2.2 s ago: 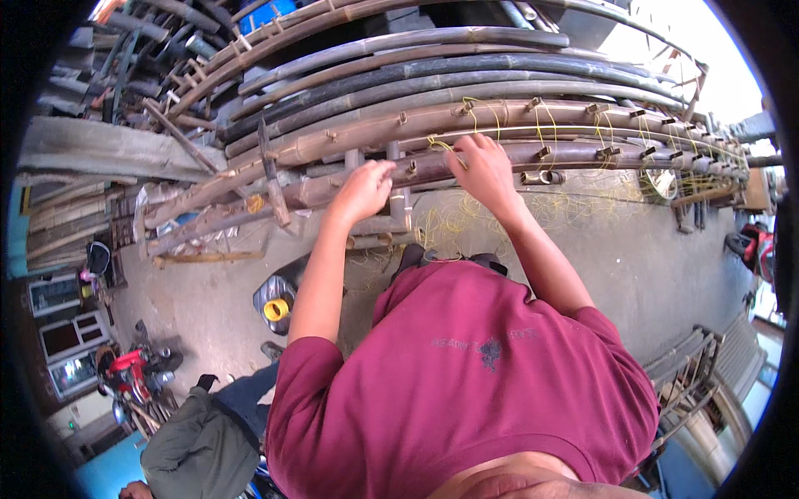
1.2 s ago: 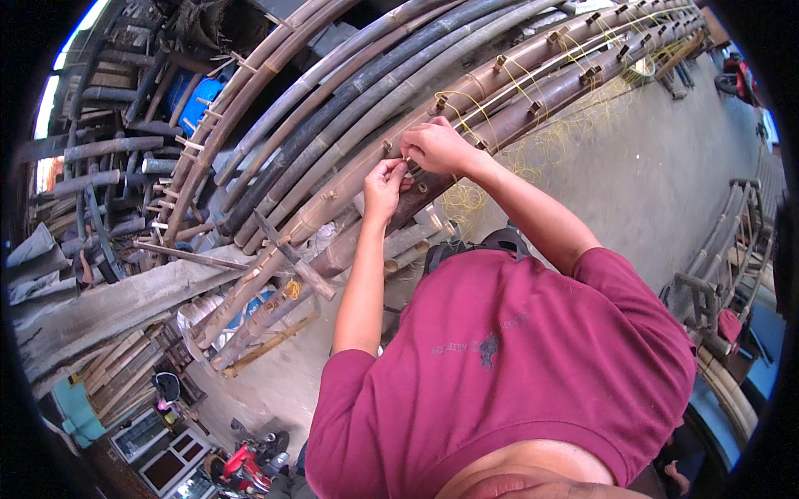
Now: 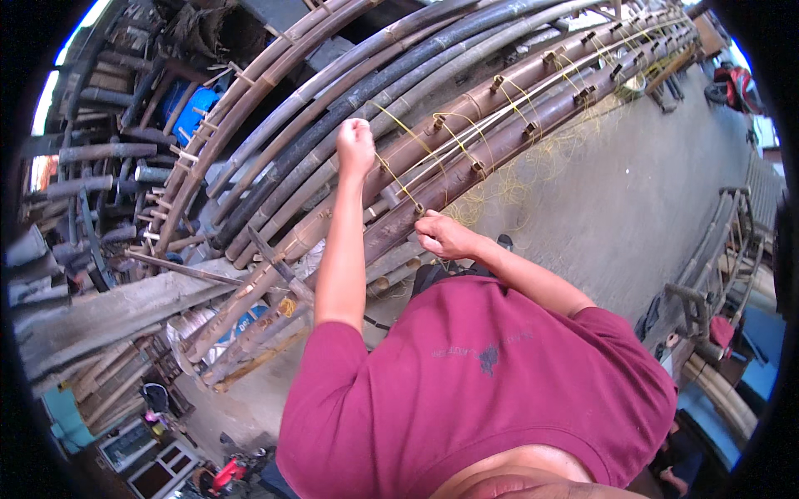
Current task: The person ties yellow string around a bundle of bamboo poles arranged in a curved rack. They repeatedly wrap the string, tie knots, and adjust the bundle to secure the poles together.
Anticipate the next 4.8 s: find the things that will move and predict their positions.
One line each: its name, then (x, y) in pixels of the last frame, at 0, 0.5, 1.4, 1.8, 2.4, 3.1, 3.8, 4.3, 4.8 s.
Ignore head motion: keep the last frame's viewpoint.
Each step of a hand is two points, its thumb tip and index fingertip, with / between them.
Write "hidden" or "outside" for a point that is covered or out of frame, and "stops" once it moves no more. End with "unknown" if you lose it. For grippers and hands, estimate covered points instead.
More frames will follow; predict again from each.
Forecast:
bundle of orange-yellow rubber bands: (286, 306) (286, 306) (293, 298) (291, 298) (284, 320) (342, 257) (420, 209) stops
left hand: (366, 127)/(369, 133) (310, 200)/(309, 193) (301, 317)/(302, 310) (303, 298)/(295, 293) (310, 303)/(294, 301) (348, 256)/(339, 253) (409, 197)/(398, 194) (419, 211)/(412, 206) (412, 248)/(411, 245)
right hand: (423, 241)/(431, 239) (400, 208)/(406, 196) (296, 283)/(295, 278) (295, 284)/(294, 281) (295, 306)/(289, 303) (362, 252)/(359, 243) (430, 203)/(431, 200) (438, 208)/(433, 195) (433, 156)/(434, 150)

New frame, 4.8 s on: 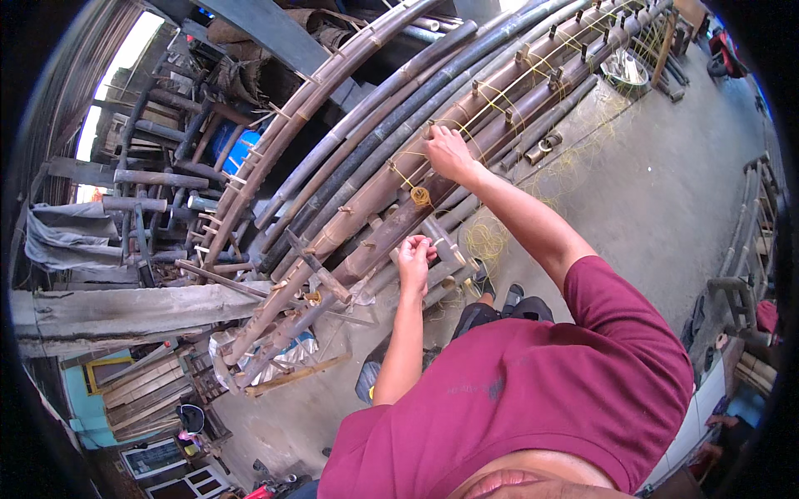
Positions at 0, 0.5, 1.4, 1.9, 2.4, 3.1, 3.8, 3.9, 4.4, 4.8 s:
yellow string: (402, 177) (407, 178) (433, 261) (419, 248) (409, 243) (408, 225) (400, 233) (407, 247) (404, 235) (407, 253)
left hand: (424, 238)/(424, 236) (435, 231)/(439, 229) (447, 242)/(472, 239) (441, 230)/(456, 227) (416, 219)/(432, 216) (411, 196)/(451, 231) (394, 195)/(420, 183) (406, 210)/(458, 235) (394, 214)/(410, 197) (411, 241)/(437, 252)
right hand: (432, 154)/(433, 149) (441, 174)/(441, 171) (474, 237)/(474, 246) (477, 268)/(484, 273) (483, 286)/(488, 296) (472, 213)/(468, 198) (458, 279)/(469, 291) (451, 244)/(459, 257) (435, 246)/(438, 241) (424, 243)/(424, 241)

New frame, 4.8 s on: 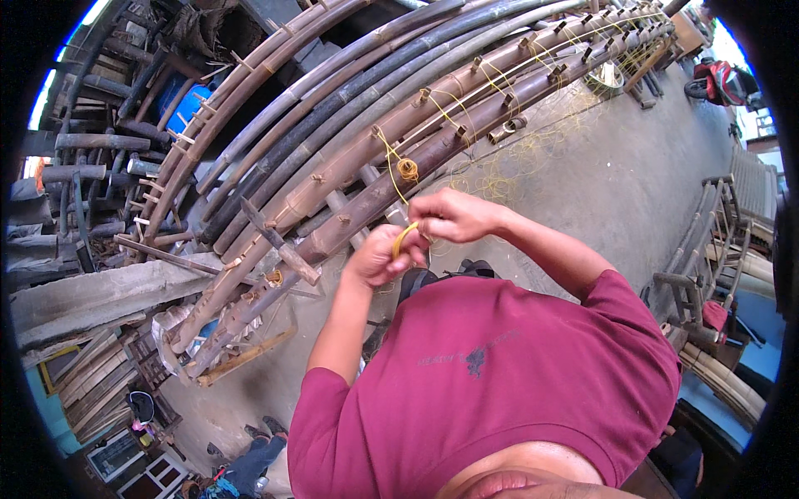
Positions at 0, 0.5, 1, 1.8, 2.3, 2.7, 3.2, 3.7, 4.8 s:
yellow string: (403, 237) (380, 259) (356, 205) (344, 201) (382, 197) (375, 174) (383, 157) (384, 165) (397, 76)
left hand: (404, 222)/(428, 236) (376, 245)/(383, 251) (354, 205)/(364, 200) (341, 199)/(354, 201) (383, 199)/(395, 199) (381, 186)/(380, 184) (373, 177)/(382, 182) (413, 206)/(409, 215) (380, 86)/(376, 84)
right hand: (422, 227)/(419, 224) (399, 243)/(390, 235) (382, 214)/(380, 207) (419, 166)/(421, 160) (410, 184)/(412, 183) (372, 214)/(357, 173) (399, 138)/(390, 162) (394, 126)/(388, 162) (399, 131)/(406, 117)

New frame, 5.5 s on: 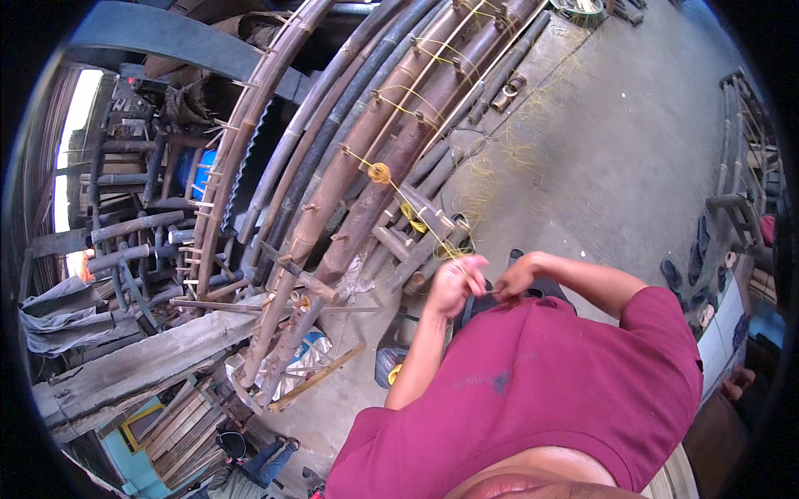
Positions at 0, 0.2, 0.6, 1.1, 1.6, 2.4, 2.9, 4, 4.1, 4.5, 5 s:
yellow string: (452, 253) (464, 274) (446, 281) (338, 283) (310, 274) (487, 246) (469, 255) (458, 261) stops
left hand: (470, 264)/(483, 265) (489, 277)/(477, 255) (468, 258)/(473, 233) (290, 263)/(337, 212) (247, 229)/(271, 205) (515, 242)/(514, 211) (498, 247)/(497, 233) (491, 254)/(493, 251) (491, 254)/(493, 250) (486, 248)/(487, 242) (488, 248)/(490, 247)
right hand: (502, 302)/(510, 304) (518, 284)/(521, 293) (504, 291)/(509, 296) (571, 248)/(571, 253) (697, 246)/(699, 257) (541, 223)/(532, 244) (515, 224)/(507, 198) (501, 251)/(498, 249) (500, 251)/(498, 248) (499, 247)/(497, 242) (497, 247)/(495, 241)

